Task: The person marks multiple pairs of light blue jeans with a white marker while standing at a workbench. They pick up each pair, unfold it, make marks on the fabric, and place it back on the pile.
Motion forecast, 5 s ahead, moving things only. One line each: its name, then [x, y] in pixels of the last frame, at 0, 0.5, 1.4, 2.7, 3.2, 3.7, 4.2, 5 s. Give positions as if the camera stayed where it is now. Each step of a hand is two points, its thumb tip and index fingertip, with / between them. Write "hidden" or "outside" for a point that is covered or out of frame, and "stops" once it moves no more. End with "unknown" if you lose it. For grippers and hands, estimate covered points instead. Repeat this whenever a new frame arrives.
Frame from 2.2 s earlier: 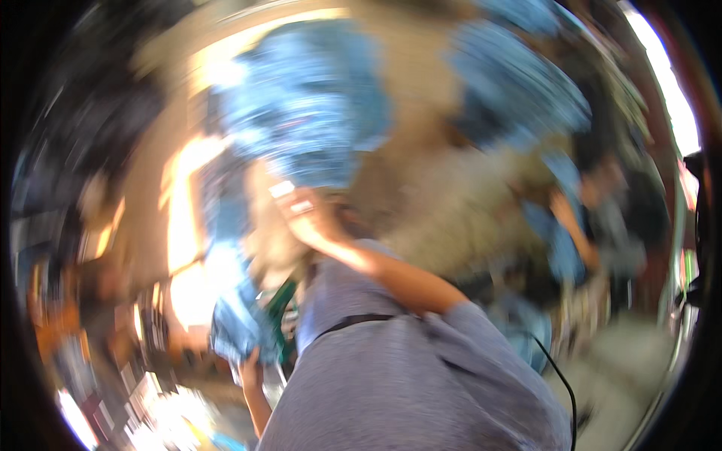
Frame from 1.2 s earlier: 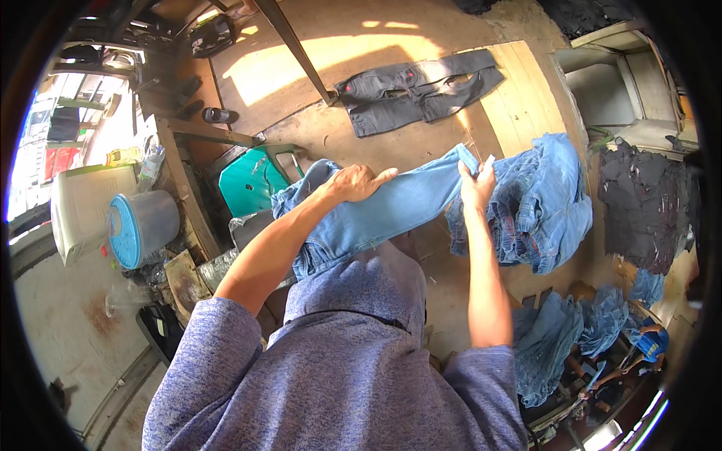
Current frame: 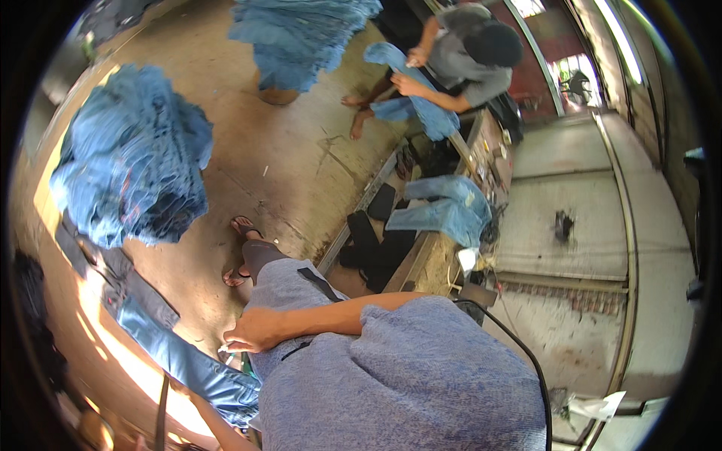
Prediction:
light blue jeans: [197, 370] [183, 373] [217, 329] stops
white marker: [226, 348] [235, 323] [201, 358] [200, 355] stops
left hand: [156, 354]/[168, 354] [150, 319]/[165, 326] [168, 336]/[183, 336] stops
right hand: [232, 353]/[235, 342] [244, 335]/[244, 324] [205, 359]/[196, 363] [202, 353]/[198, 357] [204, 347]/[200, 352] [201, 350]/[197, 355] stops

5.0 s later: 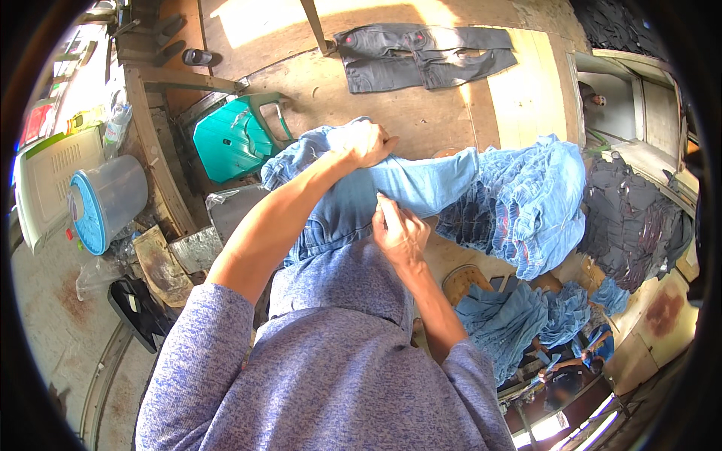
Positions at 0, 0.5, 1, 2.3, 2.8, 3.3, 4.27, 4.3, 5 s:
light blue jeans: [360, 194] [361, 193] [362, 194] [375, 197] [364, 199] [357, 201] [361, 203] [361, 199] [371, 196]
white marker: [381, 204] [383, 205] [384, 206] [407, 206] [383, 210] [377, 198] [381, 216] [381, 212] [433, 211]
left hand: [395, 139]/[377, 148] [396, 139]/[379, 147] [397, 140]/[379, 148] [338, 212]/[327, 194] [372, 177]/[368, 168] [371, 173]/[367, 165] [372, 178]/[369, 169] [372, 177]/[369, 168] [345, 229]/[331, 214]
right hand: [381, 207]/[380, 196] [382, 209]/[382, 200] [383, 210]/[383, 198] [404, 209]/[411, 195] [382, 209]/[383, 200] [376, 200]/[376, 189] [380, 218]/[381, 212] [380, 218]/[381, 210] [428, 210]/[427, 199]

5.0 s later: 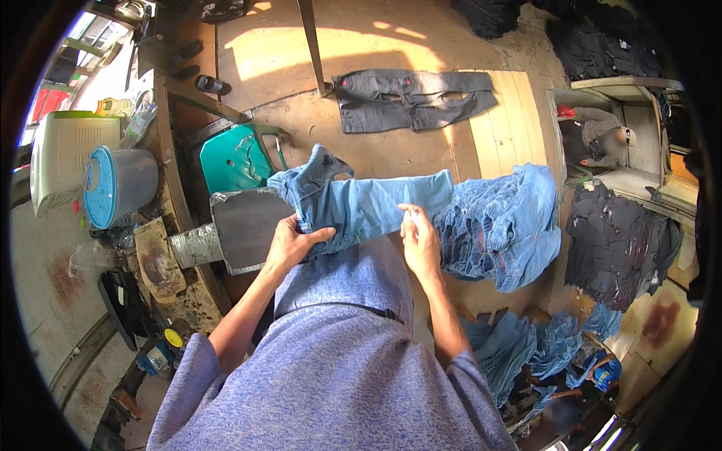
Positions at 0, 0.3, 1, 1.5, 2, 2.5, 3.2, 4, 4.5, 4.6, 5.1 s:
light blue jeans: [355, 206] [362, 200] [366, 192] [363, 195] [366, 193] [366, 192] [371, 193] [374, 188] [365, 197] [355, 199] [416, 183]
white marker: [410, 219] [405, 221] [397, 211] [393, 224] [393, 223] [394, 224] [406, 219] [386, 228] [449, 181] [464, 196] [538, 180]
left hand: [331, 232]/[320, 223] [357, 222]/[353, 217] [348, 222]/[351, 221] [363, 231]/[364, 227] [366, 226]/[367, 225] [367, 226]/[367, 225] [356, 242]/[358, 219] [357, 242]/[356, 218] [334, 222]/[333, 215] [310, 214]/[309, 209] [364, 193]/[367, 188]
right hand: [404, 217]/[403, 209] [389, 217]/[393, 220] [384, 202]/[384, 221] [380, 213]/[384, 227] [378, 215]/[386, 219] [380, 216]/[386, 226] [393, 218]/[401, 216] [389, 217]/[397, 220] [443, 181]/[450, 196] [456, 186]/[462, 200] [525, 161]/[528, 179]

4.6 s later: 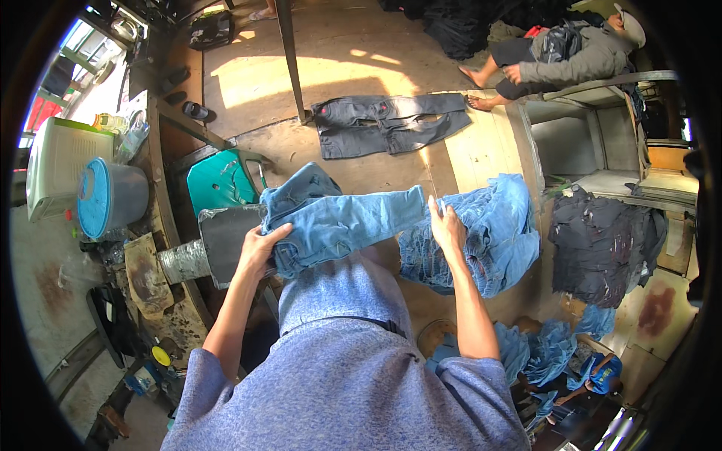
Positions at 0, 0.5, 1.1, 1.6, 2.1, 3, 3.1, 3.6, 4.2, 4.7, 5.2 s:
light blue jeans: [336, 223] [395, 205] [423, 119] [349, 125] stops
light blue jeans: [494, 233] [494, 233] [494, 233] [494, 233] [497, 227] [368, 206] [358, 214] [350, 221] [299, 237] [309, 232] [308, 244]
white marker: [439, 207] [511, 186] [568, 166] [484, 261] [454, 260] [381, 255] [357, 261] [348, 245] [413, 203] [398, 176] [353, 215]
left hand: [292, 229]/[291, 225] [343, 209]/[345, 204] [404, 104]/[403, 105] [434, 208]/[431, 209] [498, 263]/[486, 274] [360, 204]/[361, 197] [337, 214]/[338, 208] [298, 238]/[302, 229] [231, 230]/[231, 228] [308, 243]/[304, 193] [291, 231]/[289, 206]
right hand: [429, 197]/[437, 212] [496, 170]/[501, 187] [553, 163]/[552, 166] [474, 272]/[490, 258] [509, 255]/[513, 250] [368, 250]/[379, 250] [341, 263]/[354, 259] [326, 263]/[348, 260] [393, 205]/[404, 204] [385, 177]/[403, 178] [350, 215]/[355, 209]

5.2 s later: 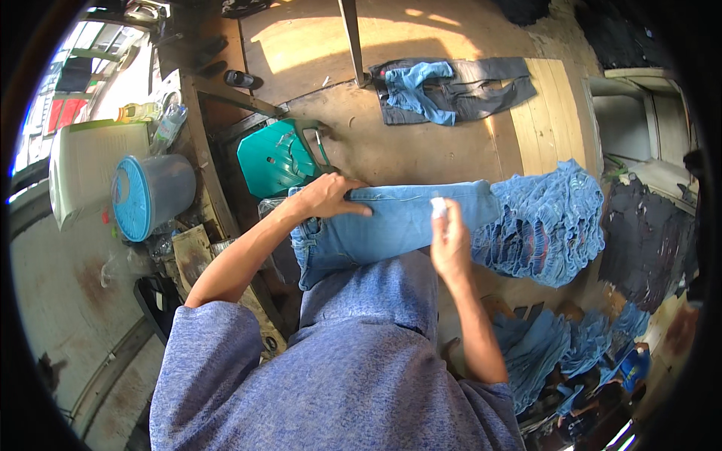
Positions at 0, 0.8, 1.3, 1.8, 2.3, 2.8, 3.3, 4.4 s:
white marker: [438, 209] [407, 200] [394, 206] [372, 240] [351, 223] [351, 224] [353, 225] [358, 218]
left hand: [365, 220]/[361, 189] [301, 213]/[290, 206] [302, 187]/[323, 196] [359, 218]/[351, 175] [358, 202]/[350, 193] stops
right hand: [434, 210]/[439, 201] [398, 200]/[406, 189] [389, 206]/[399, 189] [368, 242]/[374, 228] [351, 223]/[353, 213] [352, 224]/[352, 214] [352, 224]/[353, 213] [358, 224]/[358, 214]

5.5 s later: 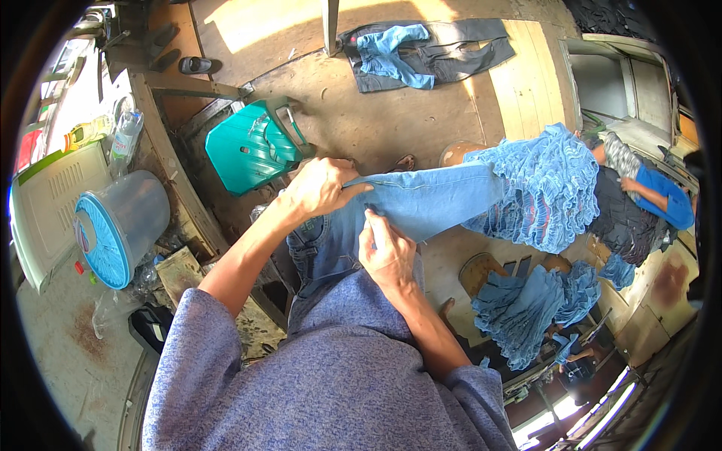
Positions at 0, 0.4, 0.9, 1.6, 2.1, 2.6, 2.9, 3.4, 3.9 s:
white marker: [369, 223] [369, 226] [373, 223] [371, 226] [374, 221] [373, 216] [413, 234] [430, 226] [416, 198]
left hand: [367, 189]/[355, 179] [368, 188]/[353, 179] [368, 188]/[354, 180] [367, 187]/[352, 181] [367, 186]/[352, 179] [368, 187]/[353, 179] [376, 199]/[367, 168] [428, 182]/[415, 167] [429, 173]/[405, 165]
right hand: [367, 224]/[368, 212] [366, 230]/[368, 215] [370, 227]/[372, 212] [370, 229]/[371, 216] [372, 226]/[374, 212] [372, 224]/[372, 214] [410, 239]/[414, 226] [430, 225]/[434, 217] [417, 200]/[419, 191]

